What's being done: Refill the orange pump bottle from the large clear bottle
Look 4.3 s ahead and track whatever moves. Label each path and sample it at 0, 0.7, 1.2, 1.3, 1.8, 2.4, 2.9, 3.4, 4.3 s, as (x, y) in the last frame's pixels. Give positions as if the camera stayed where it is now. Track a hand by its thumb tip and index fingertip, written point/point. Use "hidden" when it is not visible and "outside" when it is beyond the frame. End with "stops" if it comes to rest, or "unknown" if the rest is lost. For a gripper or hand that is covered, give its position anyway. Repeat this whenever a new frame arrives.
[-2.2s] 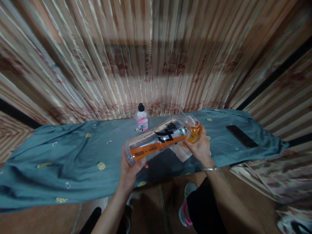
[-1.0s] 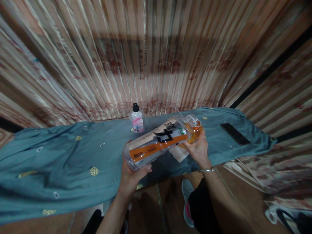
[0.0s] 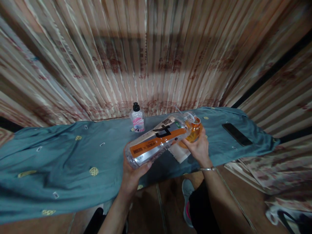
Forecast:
large clear bottle with orange label: (156, 142) (151, 141) (154, 142) (154, 142) (153, 142) (152, 142) stops
left hand: (151, 161)/(137, 143) (142, 159)/(131, 142) (144, 163)/(136, 145) (144, 162)/(135, 146) (143, 162)/(134, 145) (141, 161)/(135, 144) (141, 160)/(134, 143) (139, 159)/(134, 145) (137, 157)/(134, 145)

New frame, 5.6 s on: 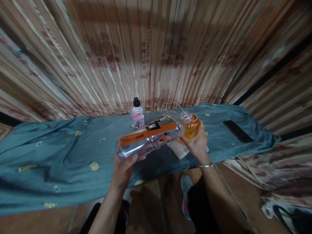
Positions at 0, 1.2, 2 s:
left hand: (139, 153)/(133, 141) (142, 154)/(133, 137) (143, 154)/(128, 136)

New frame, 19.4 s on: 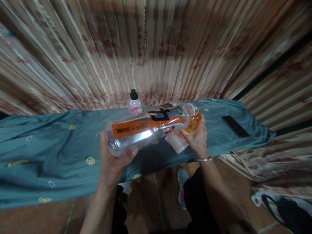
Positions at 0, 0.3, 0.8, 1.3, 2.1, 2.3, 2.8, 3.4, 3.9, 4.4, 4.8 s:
left hand: (139, 148)/(118, 125) (139, 150)/(118, 128) (139, 147)/(118, 126) (138, 146)/(117, 126) (137, 145)/(115, 125) (134, 146)/(112, 127) (134, 147)/(113, 128) (135, 147)/(115, 128) unknown

